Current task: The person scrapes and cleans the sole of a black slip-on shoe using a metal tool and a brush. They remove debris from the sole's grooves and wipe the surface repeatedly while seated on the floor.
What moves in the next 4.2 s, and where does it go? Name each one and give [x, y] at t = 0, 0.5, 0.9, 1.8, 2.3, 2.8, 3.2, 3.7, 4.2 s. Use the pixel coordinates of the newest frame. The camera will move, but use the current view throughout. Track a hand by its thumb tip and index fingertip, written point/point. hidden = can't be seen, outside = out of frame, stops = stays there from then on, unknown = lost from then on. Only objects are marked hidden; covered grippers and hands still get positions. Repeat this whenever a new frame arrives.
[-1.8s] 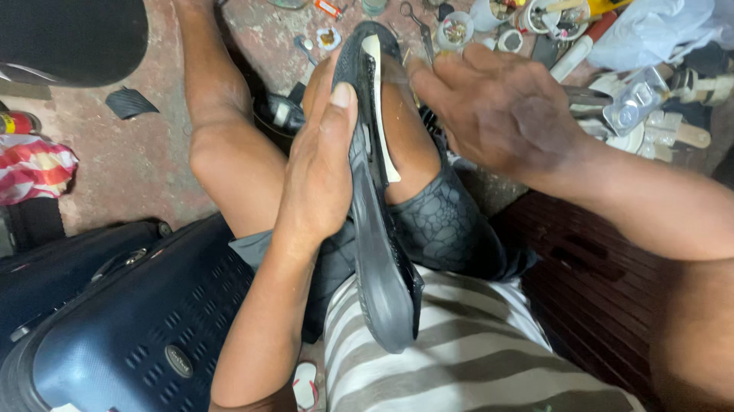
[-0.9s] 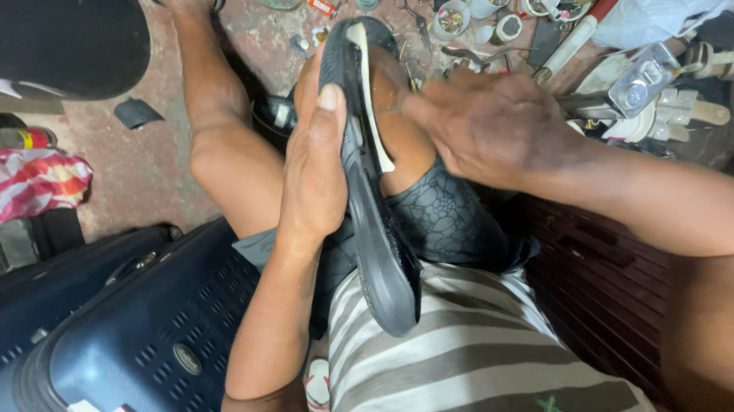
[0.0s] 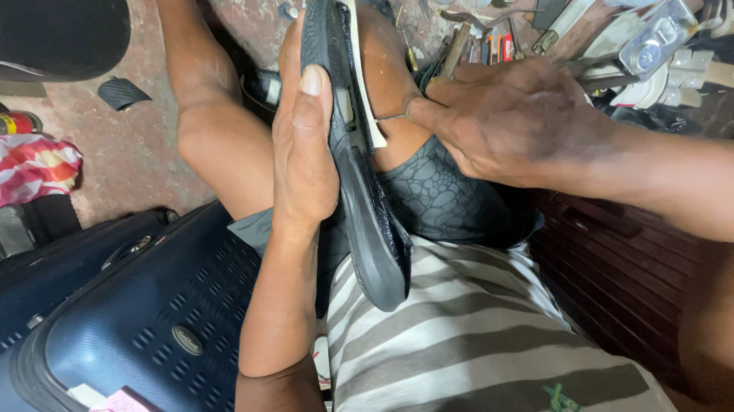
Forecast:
black shoe sole with cream trim: [356, 149] [353, 146] [351, 147] [344, 131] [319, 89] [322, 82] [318, 82] [323, 84] [330, 83]
thin metal scraping tool: [395, 117] [382, 87] [384, 115] [386, 103] [366, 60] [355, 73] [351, 55] [353, 55] [360, 55]
left hand: [305, 89]/[308, 27] [313, 90]/[311, 28] [311, 94]/[309, 28] [299, 94]/[286, 23] [260, 23]/[293, 0] [276, 29]/[307, 9] [277, 29]/[313, 12] [284, 37]/[316, 12] [292, 38]/[324, 7]
right hand: [443, 128]/[442, 119] [435, 94]/[439, 90] [429, 117]/[422, 110] [433, 103]/[451, 102] [393, 80]/[409, 62] [409, 79]/[377, 54] [391, 63]/[361, 39] [406, 56]/[384, 27] [395, 68]/[395, 35]

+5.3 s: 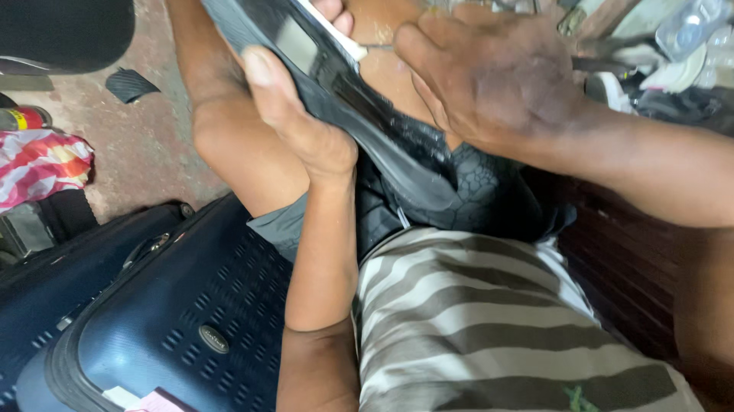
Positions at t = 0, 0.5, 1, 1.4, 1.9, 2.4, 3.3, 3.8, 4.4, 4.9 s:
black shoe sole with cream trim: [335, 92] [329, 106] [331, 105] [334, 105] [335, 105] [336, 109] [336, 110] [336, 98] [337, 194] [231, 166]
thin metal scraping tool: [383, 47] [382, 68] [375, 73] [376, 73] [373, 63] [374, 71] [367, 53] hidden hidden hidden
left hand: [248, 71]/[263, 17] [229, 103]/[261, 24] [236, 108]/[252, 22] [246, 114]/[250, 26] [257, 128]/[239, 35] [269, 130]/[239, 46] [246, 102]/[190, 4] [240, 95]/[251, 6] [258, 78]/[360, 58] [356, 155]/[363, 85]
right hand: [405, 77]/[420, 65] [416, 96]/[403, 72] [395, 103]/[386, 51] [395, 100]/[382, 52] [382, 97]/[375, 45] [386, 102]/[377, 49] [426, 69]/[408, 48] [398, 76]/[381, 56] [377, 23]/outside [413, 20]/[407, 34]

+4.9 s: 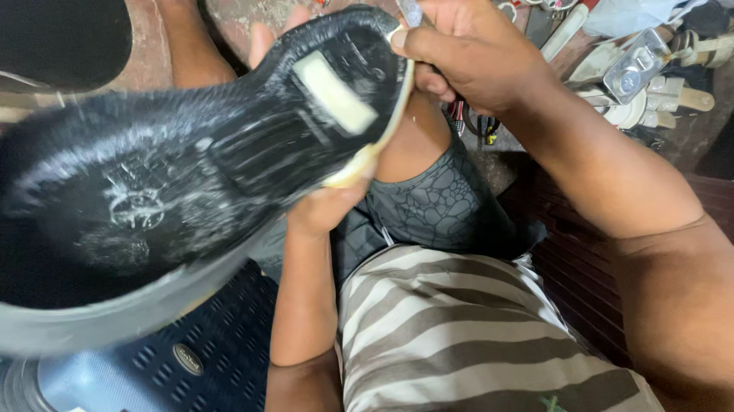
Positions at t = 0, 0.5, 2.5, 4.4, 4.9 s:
black shoe sole with cream trim: [235, 166] [173, 84] [308, 41] [217, 51] [250, 43]
left hand: [348, 157]/[356, 100] [278, 171]/[244, 41] [222, 24]/[309, 4] [132, 93]/outside [208, 62]/[260, 13]
right hand: [397, 43]/[392, 55] [373, 78]/[373, 80] [388, 48]/[399, 34] [474, 33]/[486, 49] [480, 84]/[489, 86]

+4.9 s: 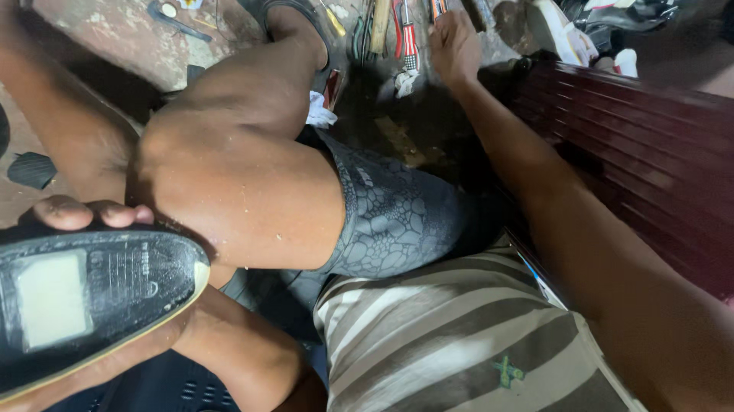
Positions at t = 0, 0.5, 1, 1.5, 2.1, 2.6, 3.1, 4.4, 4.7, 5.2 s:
black shoe sole with cream trim: [57, 303] [54, 290] [30, 318] [142, 283] [178, 273] [168, 250] [165, 259] [84, 373] outside [157, 336]
small white rag: [406, 84] [403, 92] [348, 72] [191, 282] [159, 256] [246, 250] [260, 256] hidden hidden hidden
left hand: [6, 407]/[52, 234] [17, 409]/[46, 237] outside/[49, 262] [131, 351]/[156, 265] [168, 313]/[213, 263] [142, 303]/[159, 230] [122, 297]/[141, 233] outside/[72, 306] outside/[22, 291] [297, 347]/[91, 280]
right hand: [428, 23]/[441, 21] [392, 81]/[396, 78] [360, 90]/[358, 69] [157, 336]/[149, 354] [167, 300]/[142, 327] [253, 298]/[237, 300] [261, 294]/[249, 298] outside [453, 57]/[458, 29] [446, 52]/[451, 47]

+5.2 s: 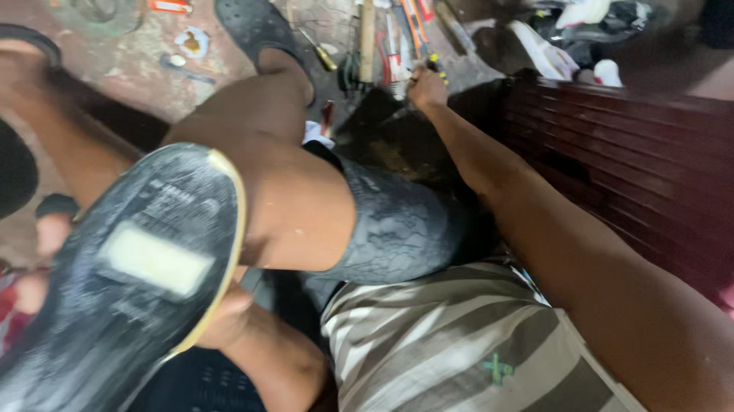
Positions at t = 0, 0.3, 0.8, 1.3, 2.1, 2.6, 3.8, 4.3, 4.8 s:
black shoe sole with cream trim: [120, 298] [164, 335] [235, 320] [333, 272] [308, 319] [294, 354] [288, 334] [291, 328] [286, 338]
thin metal scraping tool: hidden hidden hidden hidden hidden hidden [330, 324] [340, 334] [334, 309]
left hand: [259, 306]/[58, 251] [298, 248]/[144, 236] [331, 296]/[126, 336] [299, 292]/[285, 275] [229, 399]/[289, 258] [217, 388]/[270, 290] [224, 339]/[272, 305] [226, 334]/[271, 302] [213, 339]/[259, 304]
right hand: [409, 64]/[413, 59] [407, 74]/[413, 57] [400, 66]/[400, 54] [392, 61]/[402, 48] [404, 44]/[400, 49] [337, 238]/[339, 229] [245, 318]/[186, 348] [241, 319]/[178, 349] [242, 312]/[182, 337]

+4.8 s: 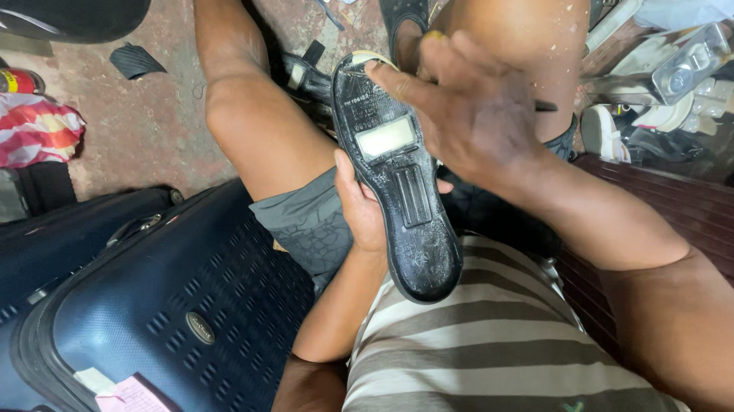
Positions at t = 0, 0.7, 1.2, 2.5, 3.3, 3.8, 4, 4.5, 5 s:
black shoe sole with cream trim: [398, 177] [393, 173] [396, 170] [396, 171] [399, 166] [394, 169] [397, 171] [386, 158] [383, 162]
thin metal scraping tool: [544, 106] [538, 121] [546, 111] [553, 103] [545, 114] [537, 129] [539, 126] [550, 112] [539, 122]
left hand: [331, 144]/[404, 127] [328, 150]/[399, 131] [330, 152]/[400, 134] [333, 152]/[400, 126] [336, 152]/[402, 126] [331, 146]/[406, 136] [334, 149]/[404, 132] [323, 144]/[385, 123] [323, 143]/[380, 116]
right hand: [418, 102]/[373, 79] [415, 104]/[377, 65] [414, 98]/[380, 71] [421, 101]/[394, 71] [415, 96]/[390, 64] [409, 118]/[375, 85] [411, 113]/[368, 78] [419, 136]/[366, 105] [419, 143]/[374, 104]

